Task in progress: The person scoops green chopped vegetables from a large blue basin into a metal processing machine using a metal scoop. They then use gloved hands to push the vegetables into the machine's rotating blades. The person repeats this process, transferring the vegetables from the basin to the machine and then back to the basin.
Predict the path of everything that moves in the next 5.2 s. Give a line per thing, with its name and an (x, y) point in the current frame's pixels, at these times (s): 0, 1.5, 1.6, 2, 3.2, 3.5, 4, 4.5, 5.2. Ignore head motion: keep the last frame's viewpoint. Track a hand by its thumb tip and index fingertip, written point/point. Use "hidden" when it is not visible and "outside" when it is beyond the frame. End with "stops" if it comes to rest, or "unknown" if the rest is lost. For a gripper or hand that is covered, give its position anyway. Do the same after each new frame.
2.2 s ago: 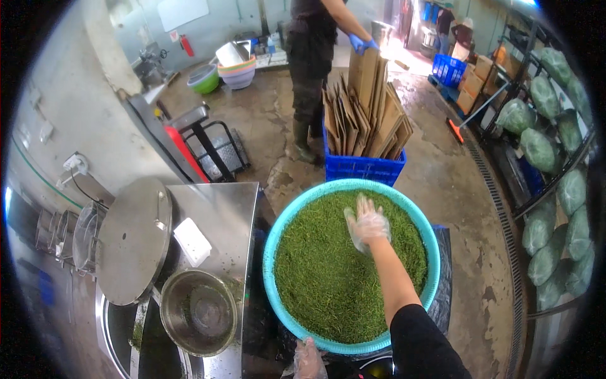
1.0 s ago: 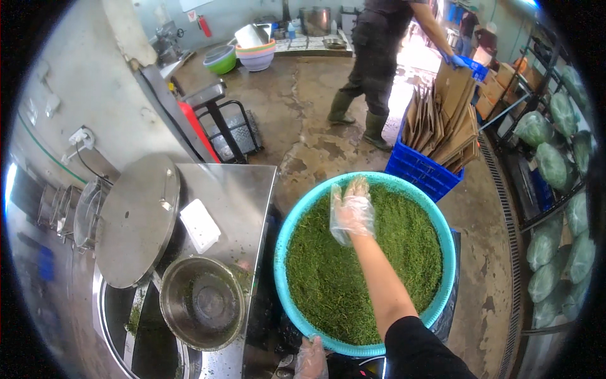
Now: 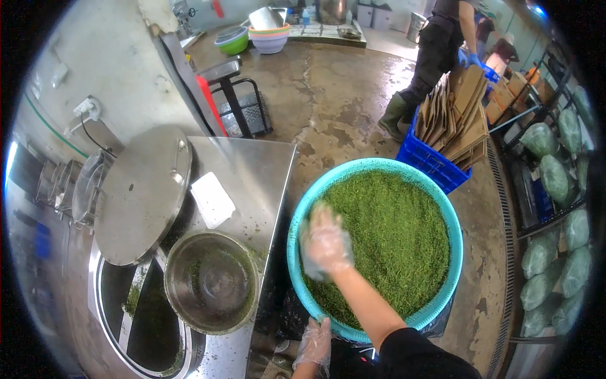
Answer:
left hand: (328, 317)/(317, 320) (324, 319)/(313, 313) (320, 321)/(310, 314) (316, 321)/(303, 315) (356, 305)/(346, 305) (359, 297)/(345, 299) (351, 290)/(341, 292) (354, 292)/(347, 294) (362, 299)/(358, 300)
right hand: (308, 231)/(319, 209) (405, 235)/(418, 219) (406, 233)/(417, 219) (426, 222)/(437, 206) (360, 246)/(371, 218) (358, 294)/(354, 269) (364, 314)/(349, 291) (377, 296)/(364, 282) (374, 304)/(354, 294)

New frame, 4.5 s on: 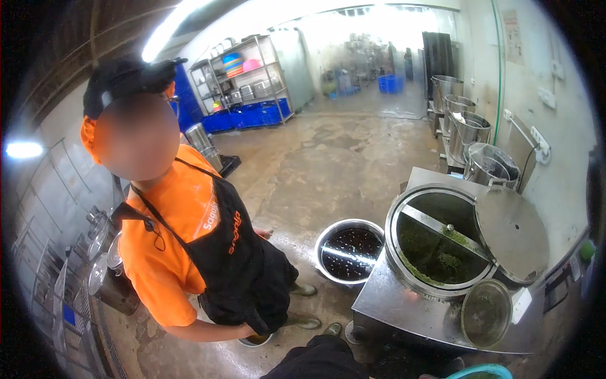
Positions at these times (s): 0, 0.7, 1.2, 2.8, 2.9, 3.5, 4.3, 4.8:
stainless steel bowl: (486, 314) (486, 314) (486, 314) (486, 314) (486, 314) (486, 313) (492, 281) (482, 263)
metal spinner drum with crossbar: (448, 232) (448, 232) (448, 232) (448, 232) (448, 232) (447, 233) (447, 238) (444, 248)
left hand: outside outside outside (422, 371)/(414, 376) (422, 365)/(414, 373) (413, 224)/(412, 210) (414, 267)/(405, 255) (431, 220)/(443, 213)
right hand: outside outside outside outside outside (471, 342)/(470, 343) (471, 319)/(474, 316) (477, 306)/(484, 308)

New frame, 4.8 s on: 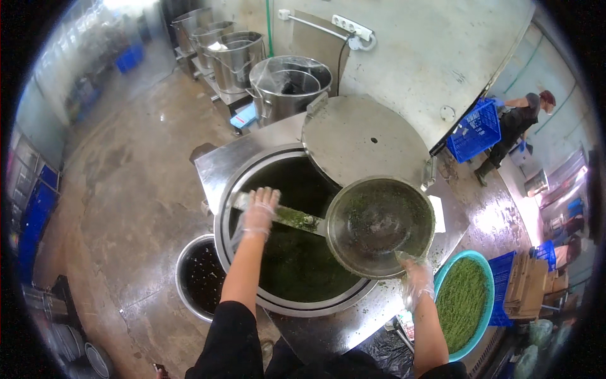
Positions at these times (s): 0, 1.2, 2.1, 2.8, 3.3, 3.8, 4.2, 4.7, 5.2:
stainless steel bowl: (380, 227) hidden (322, 277) (308, 275) (316, 275) (321, 261) (324, 239) (384, 253) (502, 304)
left hand: (268, 210)/(276, 191) (264, 252)/(266, 236) (265, 247)/(264, 243) (278, 256)/(261, 235) (271, 244)/(256, 236) (261, 251)/(250, 240) (258, 249)/(250, 241) (263, 258)/(258, 259) (269, 271)/(257, 265)
right hand: (403, 262)/(408, 253) (348, 253)/(347, 242) (343, 270)/(348, 270) (334, 266)/(337, 265) (344, 262)/(333, 245) (356, 251)/(353, 241) (377, 258)/(365, 251) (381, 286)/(376, 280) (480, 319)/(476, 319)

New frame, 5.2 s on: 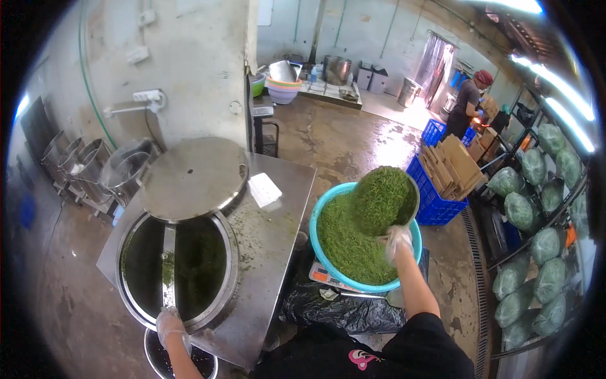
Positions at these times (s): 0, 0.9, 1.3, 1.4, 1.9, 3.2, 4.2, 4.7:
stainless steel bowl: (386, 201) (401, 192) (289, 188) (245, 205) (203, 287) hidden (221, 298) (236, 298)
left hand: (175, 311)/(168, 313) (202, 303)/(197, 311) (230, 288)/(221, 292) (224, 294)/(212, 290) (157, 306)/(140, 300) (161, 303)/(158, 296) (173, 308)/(161, 299) (174, 309)/(161, 298)
right hand: (390, 229)/(389, 231) (409, 213)/(414, 207) (320, 212)/(323, 198) (282, 219)/(281, 195) (213, 275)/(195, 276) (244, 287)/(239, 279) (238, 290)/(241, 289) (245, 274)/(248, 273)

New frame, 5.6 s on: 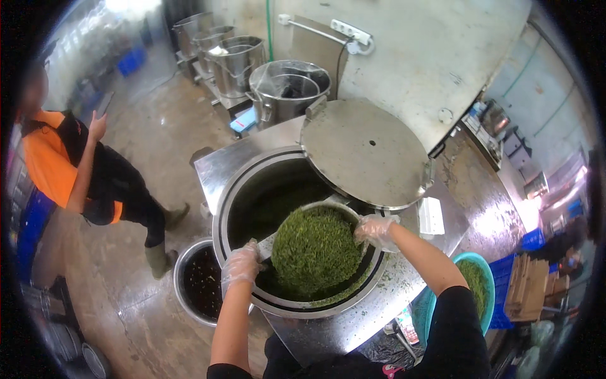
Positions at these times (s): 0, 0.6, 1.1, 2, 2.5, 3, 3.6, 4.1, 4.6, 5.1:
stainless steel bowl: (320, 249) (361, 244) (495, 304) (496, 321) (466, 293) (310, 267) (329, 245) (327, 242) (306, 276) (313, 281)
left hand: (261, 252)/(252, 255) (266, 287)/(253, 267) (292, 291)/(279, 272) (311, 295)/(295, 289) (337, 297)/(325, 284) (253, 222)/(256, 195) (246, 235)/(254, 219) (246, 243)/(253, 224) (248, 242)/(252, 224) (256, 254)/(255, 230)
right hand: (354, 236)/(352, 232) (362, 283)/(359, 274) (483, 325)/(484, 325) (492, 343)/(509, 343) (461, 334)/(466, 326) (352, 283)/(328, 258) (324, 243)/(327, 237) (328, 242)/(327, 234) (320, 282)/(315, 266) (328, 251)/(329, 243)

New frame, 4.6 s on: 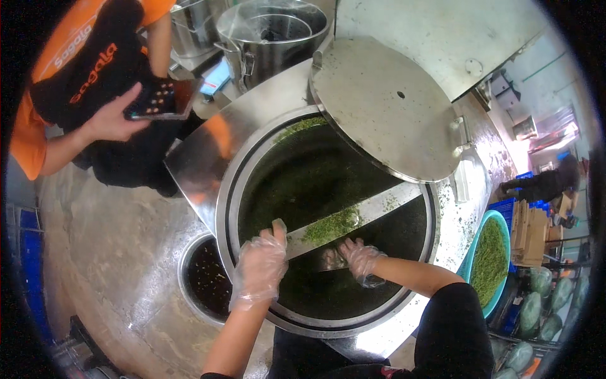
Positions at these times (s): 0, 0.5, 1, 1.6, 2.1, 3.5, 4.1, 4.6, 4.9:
stainless steel bowl: (336, 258) (343, 260) (348, 261) (336, 270) (330, 270) (330, 273) (362, 246) (371, 248) (436, 261)
metal spinner drum with crossbar: (347, 221) (349, 220) (347, 223) (349, 223) (349, 220) (346, 219) (360, 204) (349, 207) (338, 210)
left hand: (273, 250)/(273, 225) (287, 264)/(278, 233) (302, 270)/(280, 245) (298, 262)/(273, 240) (300, 255)/(273, 233) (297, 270)/(275, 223) (285, 281)/(267, 228) (291, 286)/(270, 237) (299, 297)/(275, 247)
right hand: (354, 263)/(344, 244) (355, 223)/(354, 213) (369, 251)/(372, 251) (358, 268)/(361, 268) (355, 269)/(356, 267) (363, 259)/(354, 242) (405, 249)/(397, 231) (374, 293)/(371, 286) (429, 299)/(421, 295)

